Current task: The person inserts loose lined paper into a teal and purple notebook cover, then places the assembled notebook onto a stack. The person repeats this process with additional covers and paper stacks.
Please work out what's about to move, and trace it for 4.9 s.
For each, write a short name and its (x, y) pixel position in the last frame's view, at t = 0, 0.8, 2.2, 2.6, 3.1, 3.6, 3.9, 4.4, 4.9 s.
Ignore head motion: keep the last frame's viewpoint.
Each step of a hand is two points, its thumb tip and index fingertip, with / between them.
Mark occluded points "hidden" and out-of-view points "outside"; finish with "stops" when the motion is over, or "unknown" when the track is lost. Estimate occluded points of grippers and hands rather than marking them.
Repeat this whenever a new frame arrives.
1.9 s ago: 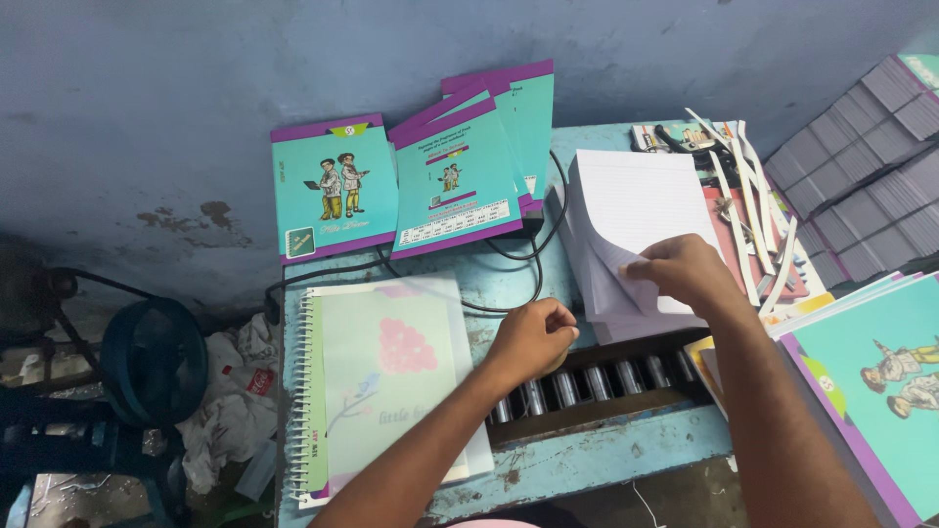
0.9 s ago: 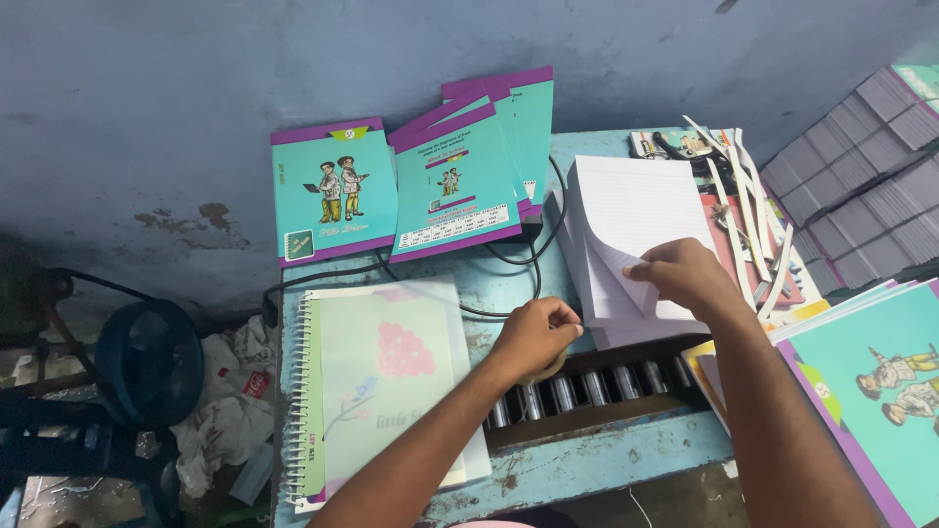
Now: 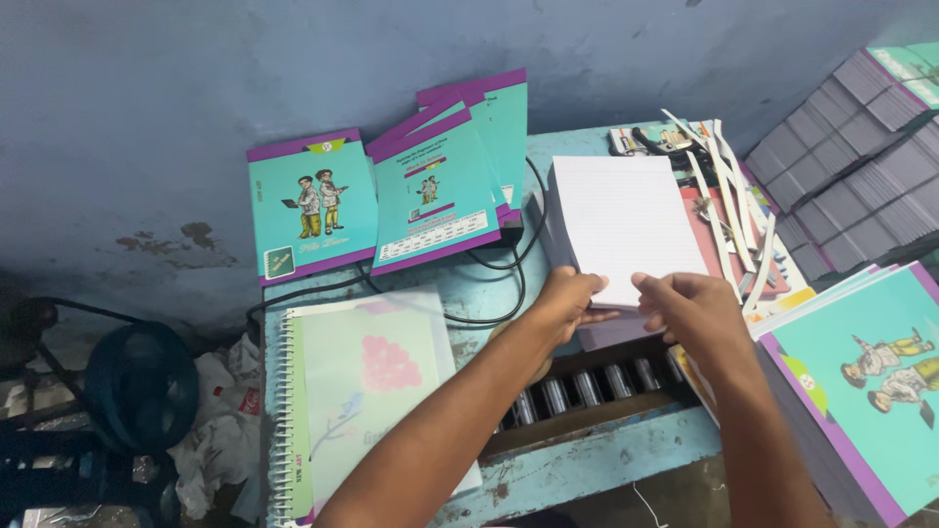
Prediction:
bundle of white lined paper: (628, 230) (637, 219) (677, 203) (651, 225) (643, 229) (638, 229) (635, 227) (630, 235) (630, 235)
left hand: (605, 278)/(600, 278) (617, 250)/(617, 258) (586, 253)/(604, 266) (572, 250)/(586, 267) (588, 249)/(593, 261) (588, 253)/(595, 265) (586, 257)/(589, 271) (568, 276)/(574, 277) (599, 304)/(604, 299)
right hand: (639, 283)/(644, 309) (662, 254)/(653, 255) (690, 259)/(684, 245) (664, 279)/(660, 269) (657, 279)/(650, 270) (658, 277)/(650, 273) (667, 278)/(658, 284) (661, 296)/(656, 308) (671, 301)/(670, 316)

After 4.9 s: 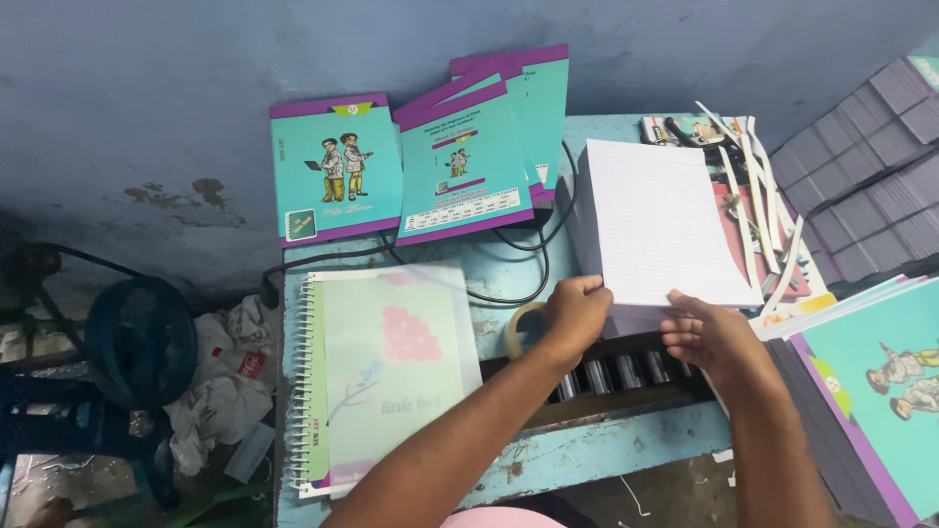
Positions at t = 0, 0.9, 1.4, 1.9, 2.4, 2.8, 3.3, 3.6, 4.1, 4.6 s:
bundle of white lined paper: (663, 223) (663, 223) (663, 223) (663, 223) (624, 226) (601, 225) (619, 222) (616, 223) (614, 222) (600, 220)
left hand: (606, 294)/(611, 290) (612, 306)/(616, 274) (625, 319)/(619, 292) (612, 279)/(580, 243) (565, 268)/(537, 226) (541, 254)/(511, 223) (551, 255)/(512, 233) (548, 253)/(508, 230) (530, 230)/(505, 235) (511, 217)/(496, 228)
right hand: (677, 297)/(673, 312) (623, 355)/(638, 388) (719, 301)/(718, 326) (656, 223)/(647, 234) (606, 201)/(604, 214) (597, 201)/(593, 210) (591, 201)/(585, 210) (589, 202)/(584, 212) (587, 203)/(581, 210) (581, 198)/(576, 209)

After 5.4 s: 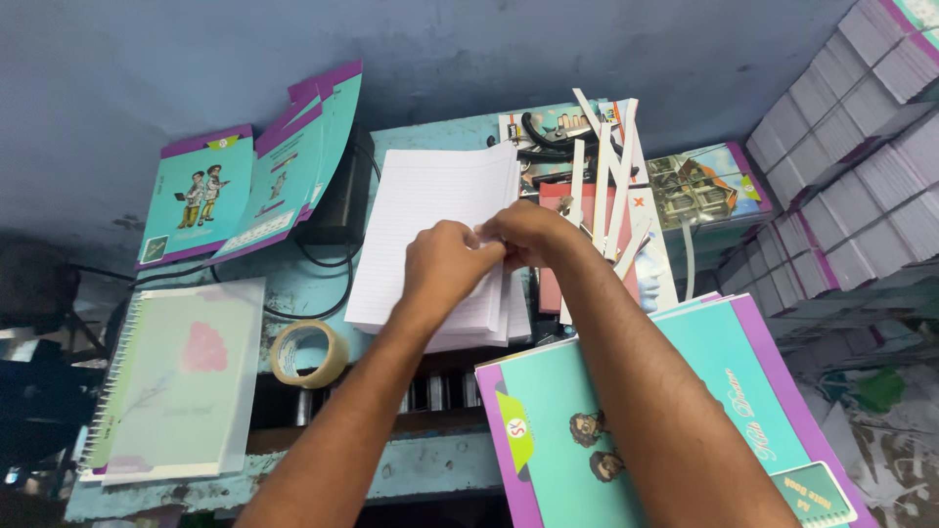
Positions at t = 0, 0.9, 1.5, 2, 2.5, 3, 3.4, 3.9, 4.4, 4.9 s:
bundle of white lined paper: (434, 238) (481, 177) (477, 197) (491, 192) (499, 186) (489, 190) (502, 186) (505, 188) (499, 185) (491, 251)
left hand: (499, 250)/(475, 246) (446, 151)/(406, 92) (453, 217)/(443, 193) (459, 214)/(451, 189) (458, 198)/(453, 180) (446, 215)/(433, 186) (451, 197)/(441, 180) (451, 206)/(443, 188) (444, 189)/(434, 171) (451, 243)/(451, 238)
right hand: (477, 225)/(484, 237) (532, 154)/(528, 135) (531, 179)/(524, 154) (633, 198)/(647, 165) (647, 214)/(661, 177) (643, 217)/(649, 176) (646, 214)/(643, 192) (639, 227)/(639, 197) (646, 217)/(654, 180) (601, 235)/(602, 206)

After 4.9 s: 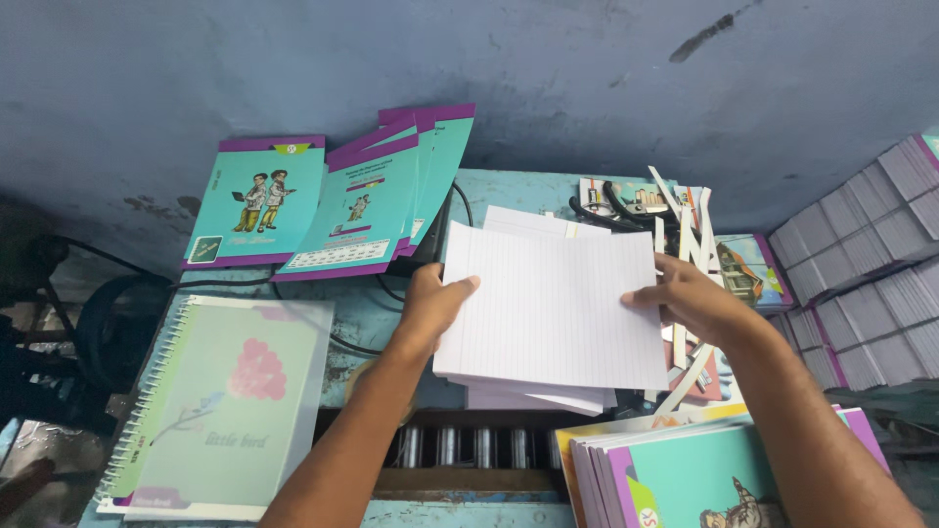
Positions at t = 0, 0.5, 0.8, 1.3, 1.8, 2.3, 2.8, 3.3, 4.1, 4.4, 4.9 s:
teal and purple front cover with two cartoon students: (258, 202) (258, 202) (258, 202) (258, 202) (258, 202) (258, 202) (267, 201) (260, 200) (247, 193) (239, 150) (335, 178)
teal and purple back cover with white inside: (357, 208) (357, 208) (357, 208) (357, 208) (357, 208) (357, 208) (357, 208) (357, 208) (407, 178) (388, 182) (352, 187)
left hand: (477, 279)/(473, 274) (478, 288)/(463, 287) (487, 284)/(477, 284) (486, 301)/(469, 311) (363, 268)/(371, 261) (321, 268)/(311, 231) (324, 270)/(329, 246) (306, 275)/(320, 249) (267, 228)/(271, 216) (267, 178)/(266, 170) (348, 142)/(355, 142)
right hand: (625, 296)/(623, 266) (620, 308)/(652, 250) (626, 302)/(654, 238) (637, 284)/(664, 232) (576, 258)/(583, 230) (511, 256)/(512, 234) (495, 255)/(497, 227) (417, 297)/(409, 256) (445, 256)/(481, 236) (427, 246)/(457, 218) (369, 230)/(405, 188)

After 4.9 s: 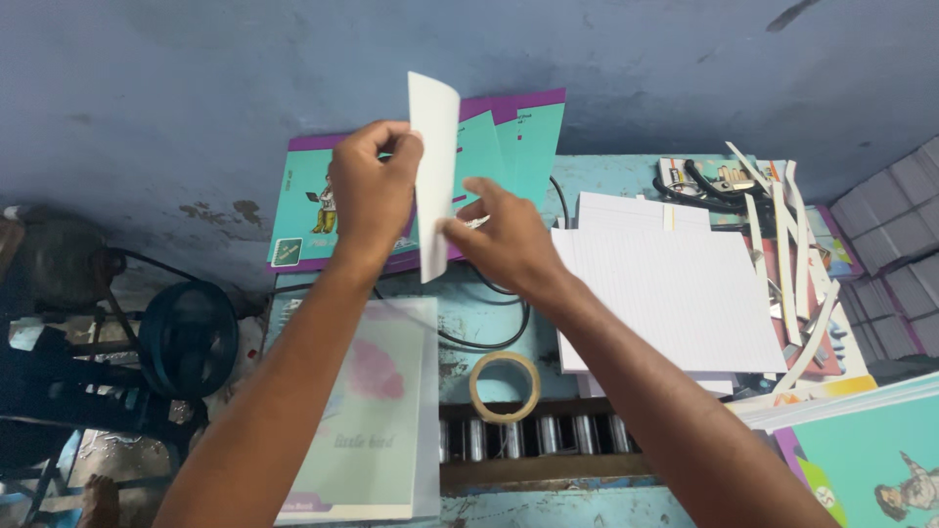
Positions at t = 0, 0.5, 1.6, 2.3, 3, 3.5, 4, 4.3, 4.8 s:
teal and purple front cover with two cartoon students: (433, 173) (486, 159) (639, 282) (622, 294) stops
teal and purple back cover with white inside: (472, 176) (472, 176) (472, 176) (472, 176) (472, 176) (442, 181) (475, 199) (526, 190) (578, 141)
left hand: (414, 135)/(417, 135) (500, 141)/(498, 148) (534, 278)/(523, 255) (528, 285)/(516, 261) (526, 287)/(514, 272) (416, 261)/(420, 224) (451, 248)/(457, 232) (505, 207)/(516, 199) (569, 146)/(598, 112)
right hand: (440, 224)/(465, 179) (532, 199)/(524, 181) (719, 288)/(710, 287) (694, 308)/(714, 285) (692, 310)/(698, 305) (700, 299)/(728, 303) (645, 268)/(669, 239) (574, 252)/(585, 180) (597, 185)/(585, 166)

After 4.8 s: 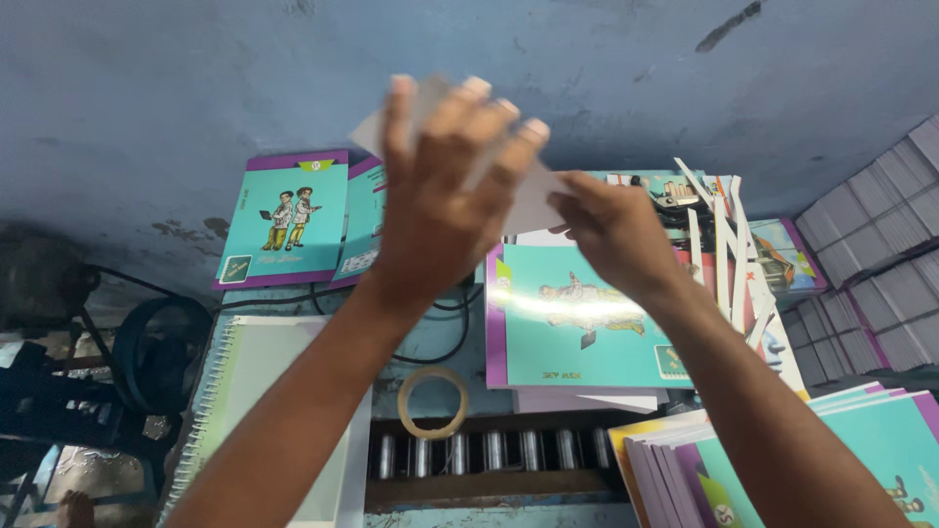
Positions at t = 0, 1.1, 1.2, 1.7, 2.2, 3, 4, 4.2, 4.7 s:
bundle of white lined paper: hidden hidden hidden hidden (618, 301) (777, 173) (701, 196) (656, 242) (603, 284)
teal and purple front cover with two cartoon students: (591, 315) (591, 315) (591, 315) (593, 317) (616, 293) (777, 163) (701, 190) (656, 237) (603, 277)
teal and purple back cover with white inside: (469, 161) (474, 202) (469, 209) (481, 231) (475, 214) (544, 283) (579, 309) (577, 319) (588, 362)
left hand: (511, 163)/(531, 131) (398, 226)/(392, 205) (394, 233)/(388, 211) (400, 247)/(398, 228) (395, 254)/(394, 227) (452, 287)/(456, 266) (509, 283)/(510, 284) (478, 255)/(507, 273) (470, 240)/(511, 258)
right hand: (550, 200)/(540, 182) (655, 289)/(687, 291) (662, 304)/(688, 310) (668, 322)/(664, 330) (697, 297)/(684, 296) (869, 221)/(847, 217) (815, 222)/(791, 218) (759, 254)/(739, 251) (687, 283)/(678, 282)

